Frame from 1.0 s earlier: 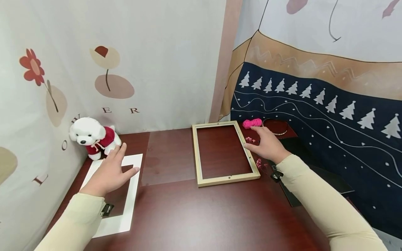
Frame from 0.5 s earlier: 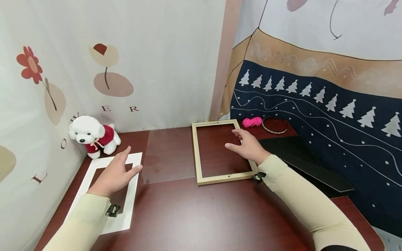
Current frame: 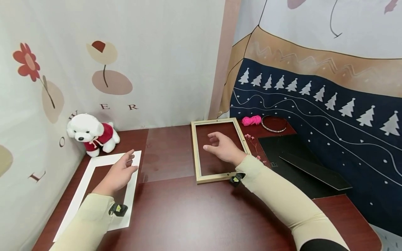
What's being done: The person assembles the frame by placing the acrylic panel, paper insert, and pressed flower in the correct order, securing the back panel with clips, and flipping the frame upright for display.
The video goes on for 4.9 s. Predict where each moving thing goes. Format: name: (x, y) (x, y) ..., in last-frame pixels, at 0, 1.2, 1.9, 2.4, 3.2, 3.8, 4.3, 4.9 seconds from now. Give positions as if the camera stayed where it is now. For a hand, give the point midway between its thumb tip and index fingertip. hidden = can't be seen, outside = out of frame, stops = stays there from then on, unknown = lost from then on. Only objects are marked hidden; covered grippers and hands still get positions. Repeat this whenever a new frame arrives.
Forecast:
left hand: (129, 158) (132, 164) (132, 164) (131, 164) (137, 166) (133, 164) stops
right hand: (200, 142) (173, 150) (172, 149) (175, 146) (173, 149) (177, 144) (181, 141) (183, 141)

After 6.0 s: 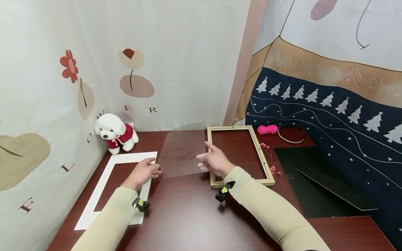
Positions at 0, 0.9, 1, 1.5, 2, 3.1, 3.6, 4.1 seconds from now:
clear acrylic panel: (183, 149) (206, 153) (209, 153) (225, 152) (235, 151) stops
left hand: (151, 163) (175, 165) (179, 164) (194, 163) (204, 163) (209, 163) (207, 163) (205, 162)
right hand: (198, 150) (226, 152) (229, 152) (244, 153) (252, 153) (256, 154) stops

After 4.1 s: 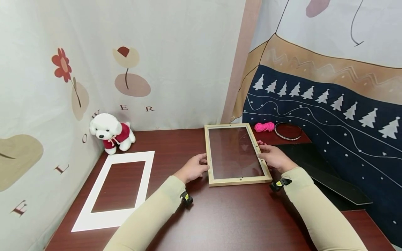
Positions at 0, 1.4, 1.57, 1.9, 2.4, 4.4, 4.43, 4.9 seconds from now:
clear acrylic panel: (234, 151) (216, 152) stops
light wooden picture frame: (235, 153) (216, 154) stops
left hand: (203, 161) (182, 162) (180, 162) (178, 162) (145, 158) unknown
right hand: (254, 150) (236, 157) (235, 157) (233, 157) (235, 160) stops

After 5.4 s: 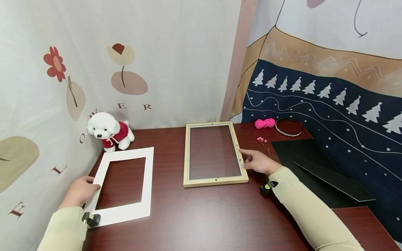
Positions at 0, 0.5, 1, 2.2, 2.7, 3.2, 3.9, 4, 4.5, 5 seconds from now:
white paper mat insert: (123, 182) (127, 180) (139, 169) (193, 146) (204, 143) (211, 143) (213, 146) (213, 145) (213, 147) (213, 149)
left hand: (88, 184) (90, 175) (103, 165) (159, 142) (171, 142) (180, 152) (183, 154) (183, 154) (182, 155) (180, 158)
right hand: (235, 158) (235, 158) (235, 158) (219, 149) (224, 147) (229, 144) (230, 147) stops

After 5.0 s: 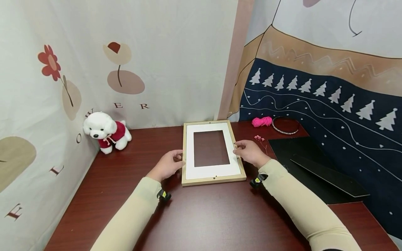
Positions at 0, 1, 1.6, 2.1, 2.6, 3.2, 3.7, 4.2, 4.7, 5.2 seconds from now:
pink dried flower sprig: (262, 141) (262, 141) (262, 141) (262, 141) (262, 141) (262, 141) (262, 141) (261, 142) (252, 137) (229, 133)
left hand: (178, 157) (180, 170) stops
right hand: (229, 148) (251, 141) (262, 143) (261, 146) (262, 149) (261, 150) (261, 151) (261, 152) (251, 146) (229, 144)

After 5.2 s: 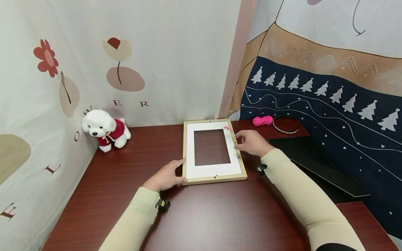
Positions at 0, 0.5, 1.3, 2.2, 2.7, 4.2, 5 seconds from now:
pink dried flower sprig: (230, 132) (220, 139) stops
pink dried flower sprig: (271, 165) (271, 165) (271, 165) (271, 165) (271, 165) (265, 159) (222, 137)
right hand: (230, 143) (219, 147) (219, 148) (255, 149) (270, 164) (266, 166) (220, 146)

